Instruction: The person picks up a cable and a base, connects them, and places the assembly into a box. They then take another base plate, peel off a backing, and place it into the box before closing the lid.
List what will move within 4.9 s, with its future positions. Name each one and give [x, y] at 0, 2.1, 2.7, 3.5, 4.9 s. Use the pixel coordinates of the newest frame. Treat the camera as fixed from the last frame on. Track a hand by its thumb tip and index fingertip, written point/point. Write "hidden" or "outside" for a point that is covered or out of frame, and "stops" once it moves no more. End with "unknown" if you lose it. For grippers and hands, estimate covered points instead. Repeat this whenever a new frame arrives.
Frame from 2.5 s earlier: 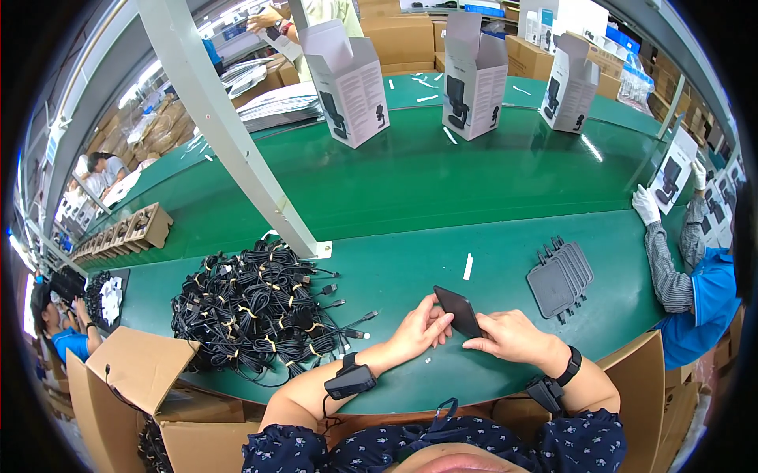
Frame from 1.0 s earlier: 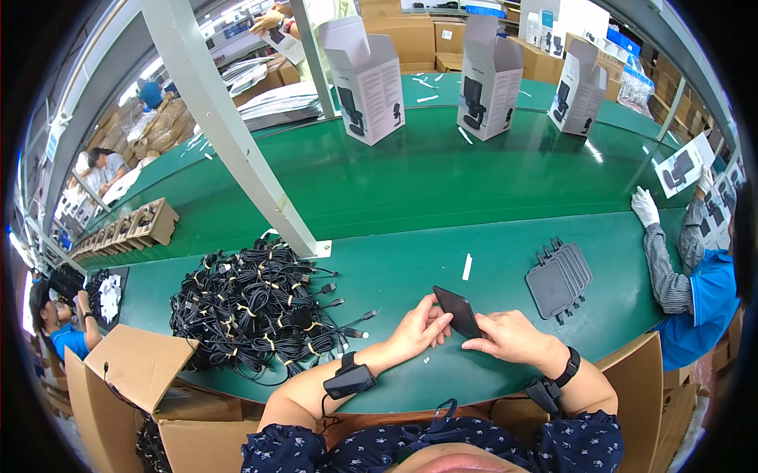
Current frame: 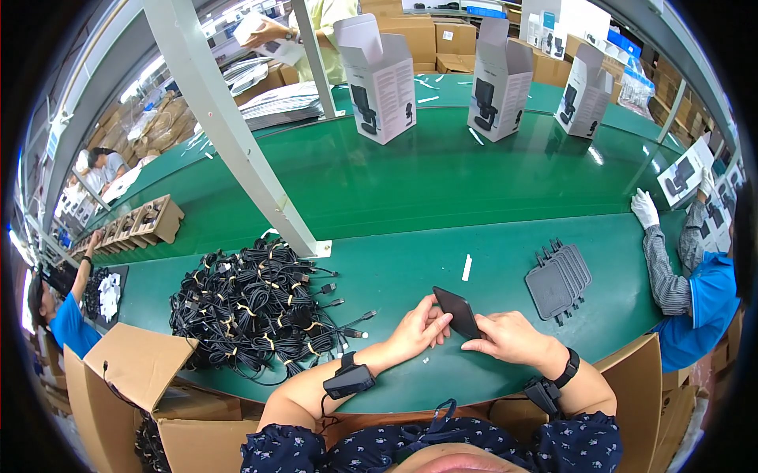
right hand: [468, 349]/[480, 326] [469, 350]/[480, 326] [468, 351]/[481, 327] [469, 351]/[481, 328] [476, 330]/[472, 315]

